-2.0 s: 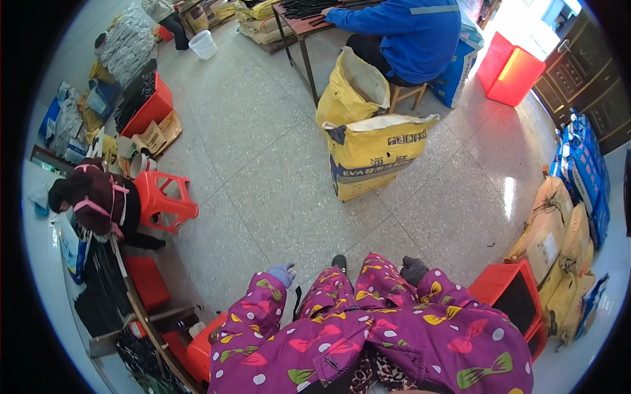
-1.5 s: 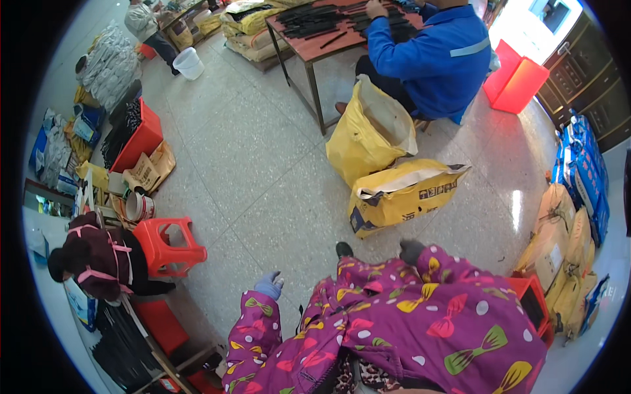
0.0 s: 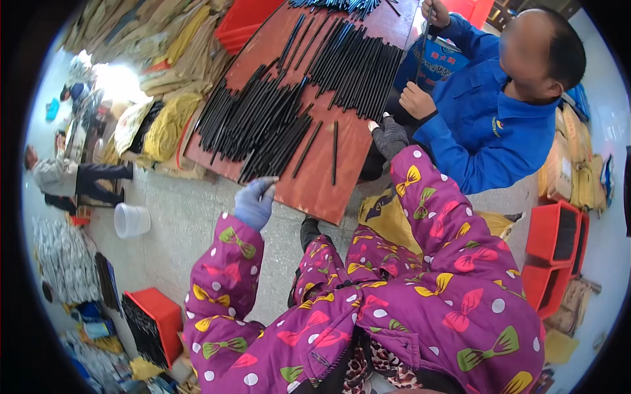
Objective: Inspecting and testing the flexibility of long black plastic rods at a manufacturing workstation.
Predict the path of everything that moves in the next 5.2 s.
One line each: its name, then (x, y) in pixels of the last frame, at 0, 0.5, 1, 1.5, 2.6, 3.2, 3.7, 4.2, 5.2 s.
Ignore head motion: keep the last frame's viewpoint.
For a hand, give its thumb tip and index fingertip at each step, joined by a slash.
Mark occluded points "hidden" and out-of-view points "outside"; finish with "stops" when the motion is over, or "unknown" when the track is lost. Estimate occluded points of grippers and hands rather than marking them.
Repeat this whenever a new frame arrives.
bundle of glossy black rods: (357, 69) (357, 69) (357, 60) (356, 59) (351, 61) (350, 62) (357, 60) (356, 57) (343, 45)
left hand: (272, 187)/(274, 180) (296, 67)/(295, 62) (298, 64)/(284, 54) (313, 73)/(307, 67) (329, 68)/(310, 60) (329, 70)/(310, 63) (348, 75)/(331, 73) (353, 72)/(337, 79) (337, 65)/(339, 64)
right hand: (371, 123)/(388, 114) (367, 107)/(388, 100) (372, 98)/(392, 95) (373, 99)/(394, 98) (386, 95)/(399, 94) (373, 93)/(391, 98) (354, 76)/(373, 86) (355, 66)/(365, 85) (344, 62)/(342, 67)

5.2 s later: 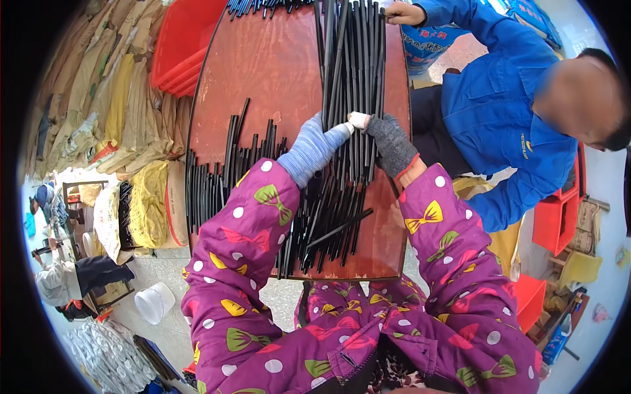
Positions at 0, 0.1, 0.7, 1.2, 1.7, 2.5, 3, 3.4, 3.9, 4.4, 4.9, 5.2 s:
bundle of glossy black rods: (353, 91) (355, 90) (408, 124) (421, 202) (495, 267) (520, 316) (537, 318) (552, 308) (566, 299) (574, 293) stops
left hand: (352, 125)/(346, 114) (356, 126)/(351, 114) (399, 194)/(389, 173) (407, 238)/(398, 216) (462, 324)/(461, 298) (491, 352)/(497, 337) (517, 340)/(522, 327) (541, 321)/(542, 311) (561, 306)/(562, 298) (575, 292)/(574, 286) (579, 292)/(578, 287) (580, 289)/(579, 283)
right hand: (359, 117)/(354, 119) (362, 118)/(356, 119) (408, 182)/(403, 172) (427, 237)/(419, 225) (467, 316)/(470, 306) (498, 351)/(496, 345) (522, 341)/(520, 334) (545, 322)/(543, 318) (563, 306)/(562, 303) (571, 292)/(570, 292) stops

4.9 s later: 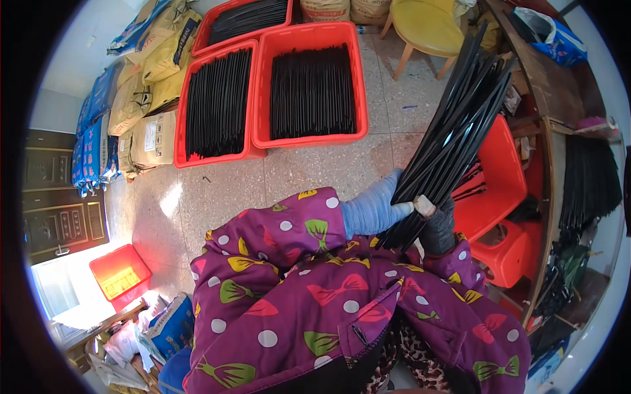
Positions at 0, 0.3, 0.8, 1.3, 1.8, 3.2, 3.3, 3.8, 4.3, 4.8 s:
bundle of glossy black rods: (449, 143) (455, 92) (465, 37) (490, 16) (528, 31) (541, 77) (542, 77) (539, 67) (536, 58) (536, 58)
left hand: (412, 208)/(406, 172) (422, 149)/(408, 121) (440, 73)/(432, 58) (467, 39)/(466, 32) (508, 30)/(505, 28) (522, 63)/(523, 67) (523, 63)/(524, 68) (519, 57)/(527, 61) (500, 25)/(505, 25) (499, 22)/(502, 22)
right hand: (418, 199)/(421, 187) (427, 150)/(430, 137) (443, 73)/(444, 69) (473, 37)/(470, 38) (506, 36)/(505, 37) (527, 66)/(518, 64) (527, 69)/(518, 65) (524, 74)/(521, 73) (525, 74)/(530, 75) (527, 74)/(529, 72)

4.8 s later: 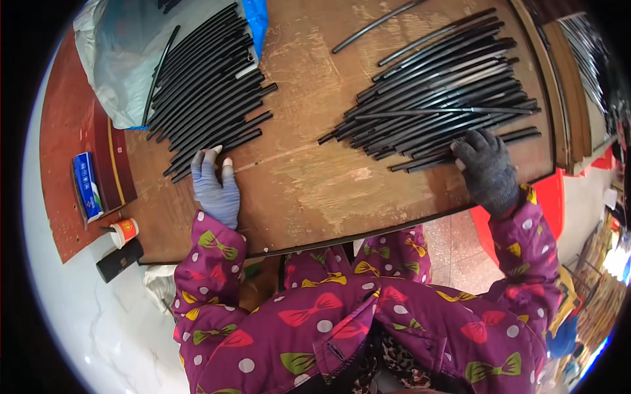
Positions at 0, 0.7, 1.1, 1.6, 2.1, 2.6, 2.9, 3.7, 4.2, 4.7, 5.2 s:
thick black tube: (217, 152) (224, 163) (250, 197) (274, 217) (284, 229) (268, 234) (268, 234) (303, 247) (342, 244) (378, 232) (399, 222)
thin glossy black rod: (468, 152) (468, 133) (470, 158) (441, 206) (433, 207) (434, 165) (418, 181) (333, 204) (265, 221) (264, 255) (281, 246)
left hand: (227, 161)/(217, 147) (233, 164)/(224, 150) (256, 200)/(253, 186) (278, 223)/(279, 208) (298, 235)/(298, 216) (273, 243)/(275, 230) (281, 245)/(284, 233) (264, 234)/(262, 220) (258, 226)/(258, 212) (237, 244)/(242, 242) (244, 234)/(247, 240)
right hand: (466, 162)/(458, 142) (456, 147)/(443, 128) (454, 178)/(440, 157) (417, 231)/(409, 218) (389, 223)/(373, 209) (522, 193)/(528, 164) (490, 210)/(486, 196) (430, 254)/(424, 235) (459, 230)/(451, 215) (471, 213)/(469, 199) (483, 206)/(481, 193)

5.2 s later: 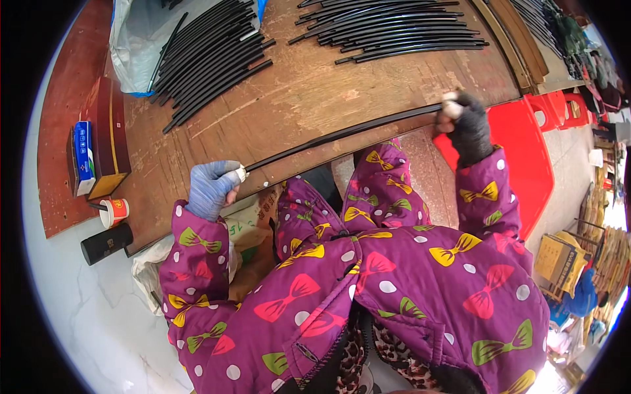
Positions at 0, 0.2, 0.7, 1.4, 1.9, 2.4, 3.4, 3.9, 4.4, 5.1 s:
thick black tube: (380, 121) (415, 113) (390, 91) stops
thin glossy black rod: (274, 158) (281, 156) (264, 139) stops
thick black tube: (217, 93) (217, 93) (217, 93) (242, 124) (261, 132) (273, 142) (270, 153) (282, 149) (316, 129) (377, 125)
thin glossy black rod: hidden hidden (417, 55) (420, 62) (413, 97) (418, 93) (403, 100) (375, 116) (238, 154) (269, 167)
left hand: (237, 170)/(240, 179) (219, 181)/(222, 185) (212, 160)/(211, 152) (235, 133)/(228, 121) (245, 146)/(243, 134) (257, 150)/(259, 139) (260, 162)/(259, 148) (272, 159)/(270, 147) (229, 161)/(229, 148) (230, 182)/(232, 176)
right hand: (451, 105)/(446, 99) (485, 99)/(480, 95) (473, 81)/(474, 71) (432, 71)/(414, 51) (427, 105)/(404, 84) (429, 102)/(410, 85) (456, 75)/(445, 77) (401, 99)/(390, 99) (439, 96)/(427, 92) (447, 99)/(441, 100)

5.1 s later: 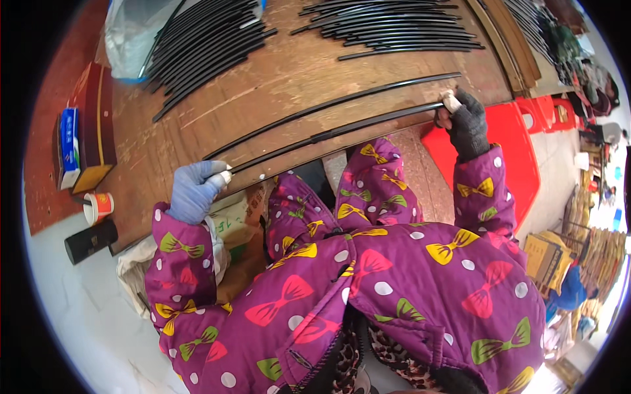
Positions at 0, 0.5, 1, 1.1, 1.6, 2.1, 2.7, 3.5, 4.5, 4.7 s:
thick black tube: (380, 118) (388, 110) (349, 118) (369, 115) (367, 112) (413, 105) (353, 108) (353, 108) (353, 108) hidden
thin glossy black rod: (266, 157) (267, 152) (257, 156) (269, 155) (271, 150) (276, 148) (262, 145) (262, 145) (262, 145) hidden
thick black tube: (199, 85) (199, 85) (199, 85) (199, 85) (199, 85) (199, 85) (199, 84) (238, 121) (262, 135) (270, 138)
thin glossy black rod: hidden hidden hidden hidden (409, 49) (409, 49) (415, 51) (396, 82) (408, 106) (396, 108)
left hand: (223, 172)/(226, 166) (223, 172)/(225, 165) (232, 167)/(235, 163) (224, 170)/(227, 165) (228, 166)/(233, 165) (212, 175)/(215, 171) (204, 92)/(200, 82) (234, 125)/(231, 113) (258, 143)/(258, 129) (268, 143)/(272, 128)
right hand: (448, 96)/(441, 98) (453, 94)/(440, 91) (437, 94)/(428, 91) (452, 91)/(443, 89) (453, 92)/(444, 87) (490, 89)/(485, 87) (415, 56)/(410, 43) (408, 87)/(392, 71) (409, 113)/(403, 98) (400, 113)/(392, 99)

